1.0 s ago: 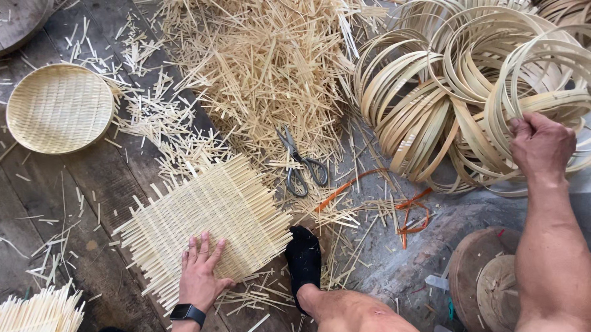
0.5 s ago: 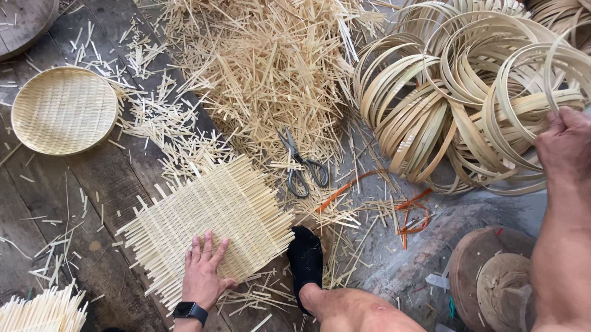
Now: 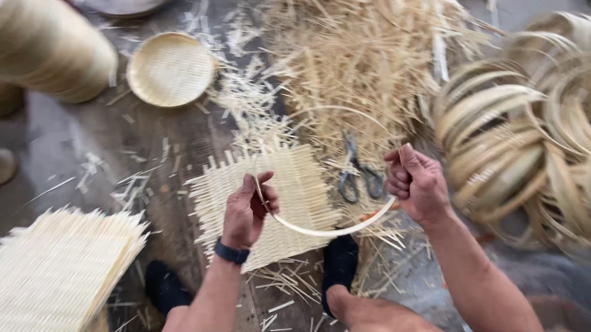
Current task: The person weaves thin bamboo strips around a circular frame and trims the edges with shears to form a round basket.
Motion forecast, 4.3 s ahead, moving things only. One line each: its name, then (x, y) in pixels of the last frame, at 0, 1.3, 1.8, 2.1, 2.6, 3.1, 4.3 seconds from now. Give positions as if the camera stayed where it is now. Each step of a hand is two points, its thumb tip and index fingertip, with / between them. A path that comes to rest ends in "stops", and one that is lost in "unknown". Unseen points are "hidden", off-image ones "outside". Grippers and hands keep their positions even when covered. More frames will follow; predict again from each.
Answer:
thin bamboo hoop: (331, 171) (271, 194) (270, 215) (252, 193) (263, 205) (265, 205) (268, 206)
left hand: (248, 178)/(271, 173) (198, 193)/(215, 196) (205, 193)/(208, 209) (182, 203)/(197, 209) (221, 218)/(215, 215) (223, 220)/(219, 218) (227, 223)/(221, 223)
right hand: (408, 149)/(389, 160) (335, 166)/(320, 172) (325, 173)/(322, 191) (315, 176)/(308, 183) (302, 187)/(306, 182) (306, 187)/(309, 184) (306, 189)/(311, 184)

